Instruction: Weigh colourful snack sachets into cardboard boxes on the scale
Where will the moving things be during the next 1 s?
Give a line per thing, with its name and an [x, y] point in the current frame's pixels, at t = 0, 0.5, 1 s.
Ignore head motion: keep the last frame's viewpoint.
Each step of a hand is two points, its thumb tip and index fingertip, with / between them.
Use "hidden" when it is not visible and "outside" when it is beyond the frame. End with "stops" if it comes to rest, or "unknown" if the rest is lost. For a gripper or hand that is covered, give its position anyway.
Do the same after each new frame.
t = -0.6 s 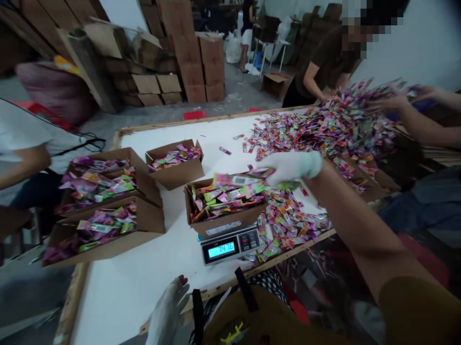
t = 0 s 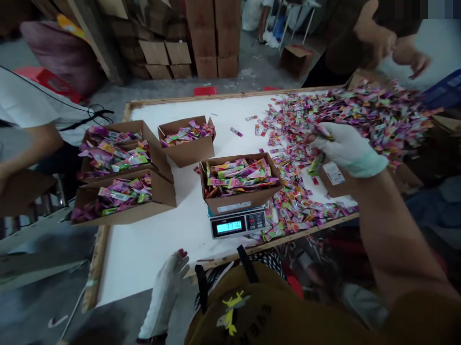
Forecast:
handful of colourful snack sachets: [318, 144] [286, 150] [254, 152]
left hand: [177, 254]/[179, 253] [183, 213]/[185, 212] [183, 235]/[186, 234]
right hand: [302, 139]/[309, 143] [275, 155]/[281, 158] [250, 149]/[249, 152]

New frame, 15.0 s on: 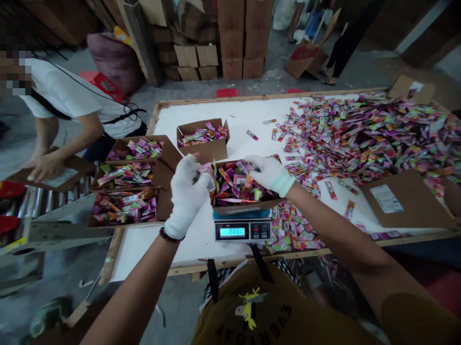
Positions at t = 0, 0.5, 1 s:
small bunch of pink sachets: hidden [298, 160] [272, 164]
left hand: [210, 172]/[202, 160] [240, 165]/[237, 146] unknown
right hand: [251, 171]/[241, 162] [294, 167]/[288, 148] [273, 167]/[267, 161]

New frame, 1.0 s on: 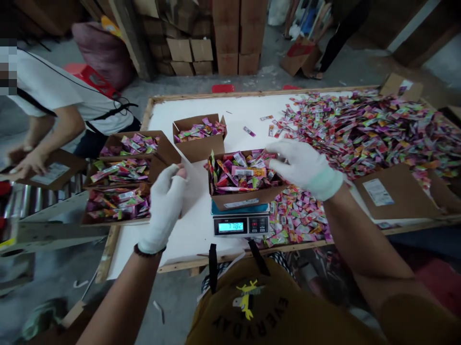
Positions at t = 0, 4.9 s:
right hand: [272, 159]/[265, 153] [294, 216]/[305, 204]

